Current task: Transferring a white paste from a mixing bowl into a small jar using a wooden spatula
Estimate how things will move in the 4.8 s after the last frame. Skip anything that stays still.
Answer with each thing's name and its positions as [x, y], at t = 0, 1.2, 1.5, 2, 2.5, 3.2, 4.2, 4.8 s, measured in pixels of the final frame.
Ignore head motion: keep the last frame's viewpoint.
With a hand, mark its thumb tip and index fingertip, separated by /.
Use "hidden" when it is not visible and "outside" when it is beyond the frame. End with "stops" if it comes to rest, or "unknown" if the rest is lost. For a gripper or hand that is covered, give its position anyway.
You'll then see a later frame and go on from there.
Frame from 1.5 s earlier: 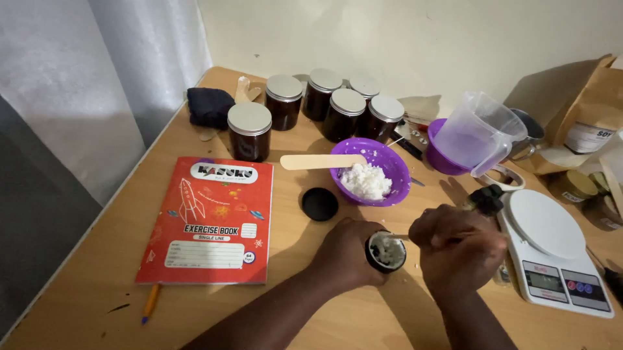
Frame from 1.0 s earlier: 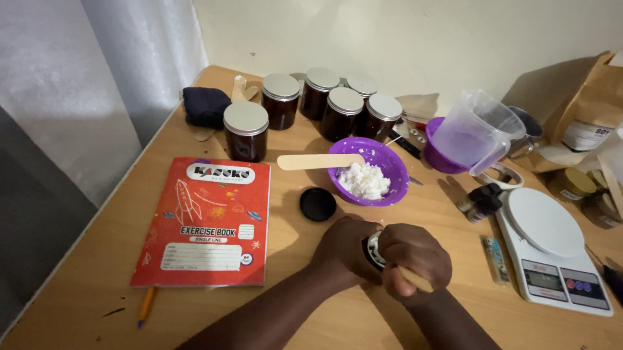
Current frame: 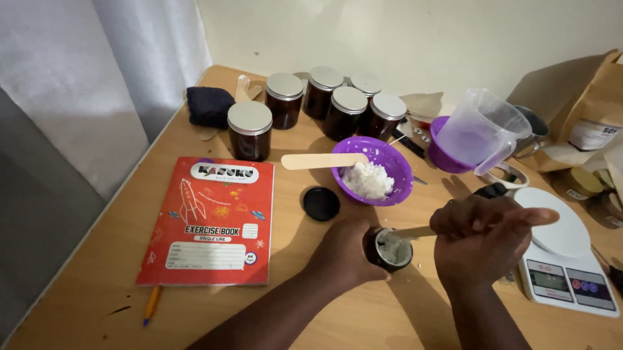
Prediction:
wooden spatula: [458, 227] [435, 216] [463, 223] [434, 252] [427, 209] [450, 228] [394, 253] [447, 226]
left hand: [389, 279]/[388, 238] [397, 281]/[389, 236] [391, 279]/[385, 233] [388, 275]/[382, 254] [388, 278]/[381, 254] [396, 281]/[371, 243] [395, 250]/[371, 245] [389, 268]/[376, 228]
right hand: [551, 217]/[484, 231] [486, 178]/[457, 209] [556, 213]/[495, 228] [458, 263]/[424, 253] [454, 183]/[423, 211] [507, 222]/[460, 235] [387, 254]/[371, 249] [507, 219]/[464, 237]

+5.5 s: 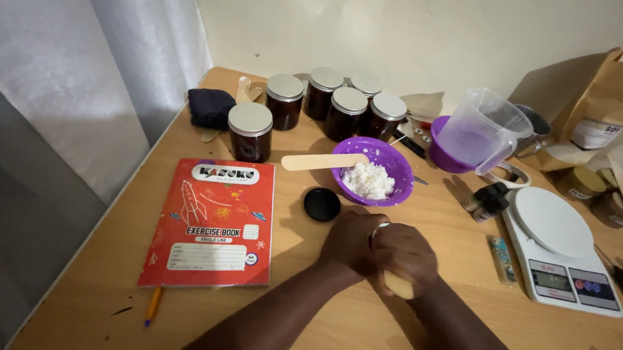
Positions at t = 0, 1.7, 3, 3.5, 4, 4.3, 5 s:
wooden spatula: [394, 279] [387, 238] [433, 249] [434, 229] [434, 226] [427, 216] [430, 211]
left hand: [380, 251]/[373, 247] [386, 267]/[374, 248] [387, 269]/[382, 248] [390, 271]/[390, 226] [393, 270]/[391, 230] [396, 267]/[390, 238] [393, 268]/[390, 228]
right hand: [379, 274]/[374, 267] [372, 236]/[372, 233] [444, 257]/[408, 247] [461, 241]/[419, 239] [458, 229]/[415, 231] [454, 209]/[417, 225] [475, 188]/[433, 207]

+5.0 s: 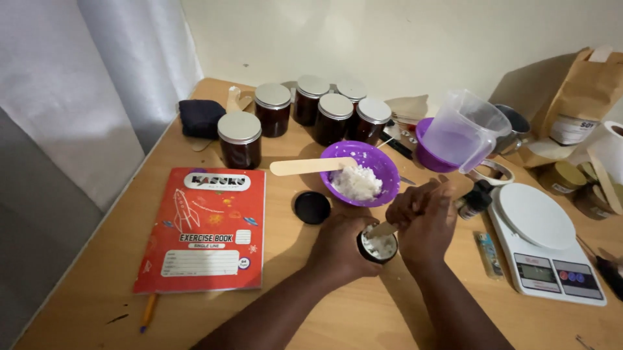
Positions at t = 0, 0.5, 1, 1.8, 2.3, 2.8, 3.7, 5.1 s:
small black jar: [377, 243] [371, 178] [374, 153] [377, 153] [375, 152] [377, 152] [369, 232] [368, 257]
wooden spatula: [417, 211] [452, 181] [441, 191] [440, 180] [431, 180] [429, 185] [423, 182] [410, 181]
wooden spatula: [312, 165] [312, 165] [312, 165] [312, 165] [312, 165] [312, 165] [312, 165] [340, 174]
left hand: [384, 268]/[381, 229] [362, 193]/[377, 155] [359, 154]/[394, 140] [358, 150]/[391, 140] [353, 149]/[389, 143] [355, 153]/[383, 148] [374, 253]/[374, 222] [314, 162]/[326, 163]
right hand: [458, 187]/[420, 207] [462, 171]/[440, 172] [435, 188]/[429, 189] [442, 167]/[430, 176] [439, 170]/[427, 174] [413, 172]/[407, 180] [419, 171]/[412, 180] [408, 176]/[402, 181]

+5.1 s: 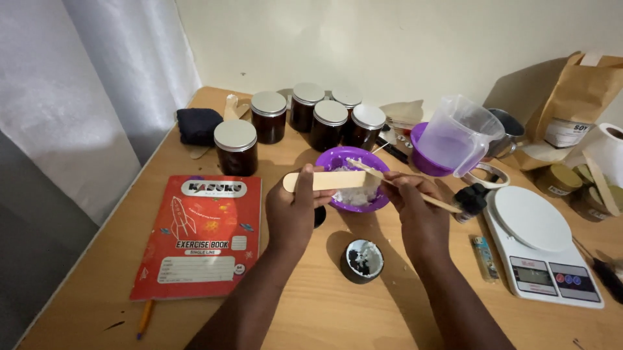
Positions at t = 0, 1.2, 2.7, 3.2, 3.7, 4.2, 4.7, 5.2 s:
wooden spatula: [403, 186] [432, 186] [423, 177] [391, 212] [399, 191] [404, 190] [414, 188] [433, 183]
wooden spatula: [327, 181] [316, 177] [314, 170] [309, 178] [312, 178] [319, 186] [346, 199] [323, 181]
left hand: [307, 168]/[320, 170] [289, 171]/[304, 168] [293, 161]/[303, 159] [302, 176]/[305, 179] [298, 185]/[304, 191] [308, 189]/[312, 198] [339, 185]/[344, 211] [302, 166]/[317, 190]
right hand: [401, 180]/[395, 186] [443, 180]/[442, 181] [422, 174]/[416, 164] [367, 197]/[359, 192] [381, 183]/[375, 181] [396, 186]/[389, 188] [414, 173]/[416, 187] [428, 174]/[432, 172]

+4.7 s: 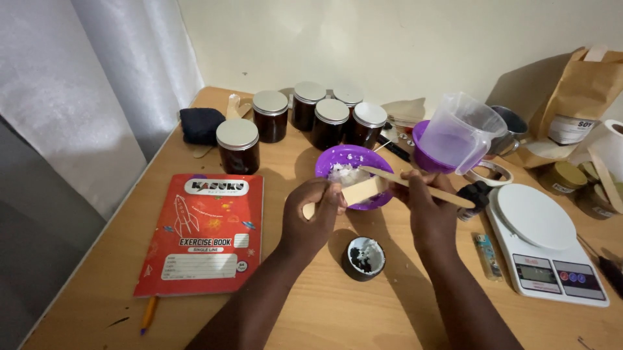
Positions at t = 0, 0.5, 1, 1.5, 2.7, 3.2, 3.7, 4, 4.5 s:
wooden spatula: [415, 186] [433, 181] [414, 182] [445, 187] [416, 217] [427, 215] [421, 226] stops
wooden spatula: [346, 196] [323, 179] [314, 177] stops
left hand: [339, 183]/[344, 209] [303, 164]/[317, 188] [296, 162]/[309, 185] [315, 170]/[273, 167] [358, 223]/[345, 219] [374, 286]/[370, 243] [372, 286]/[374, 250] [370, 282]/[370, 257] [368, 283]/[373, 249]
right hand: [414, 171]/[417, 185] [429, 172]/[433, 170] [406, 173]/[403, 170] [456, 171]/[456, 170] [451, 170]/[429, 180] [499, 176]/[468, 190] [492, 217]/[443, 231] [493, 214]/[450, 230] [495, 212]/[452, 229]

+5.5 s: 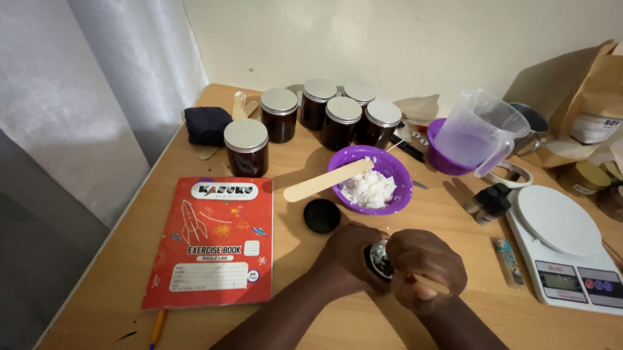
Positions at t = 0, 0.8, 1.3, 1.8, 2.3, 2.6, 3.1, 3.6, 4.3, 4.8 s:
wooden spatula: [421, 278] [432, 234] [441, 243] [430, 295] [422, 286] [416, 266] [419, 230] [434, 232] [449, 252] [401, 298]
left hand: [383, 288]/[373, 267] [396, 302]/[390, 253] [390, 294]/[384, 233] [387, 282]/[377, 264] [387, 288]/[377, 262] [383, 289]/[379, 263] [385, 286]/[390, 257] [396, 300]/[381, 238] [388, 286]/[391, 247] [386, 281]/[373, 261]
right hand: [429, 288]/[399, 275] [491, 209]/[450, 236] [517, 244]/[462, 254] [446, 321]/[411, 291] [430, 303]/[403, 279] [426, 270]/[396, 265] [463, 212]/[431, 235] [513, 208]/[461, 229] [506, 264]/[451, 261] [394, 300]/[384, 286]

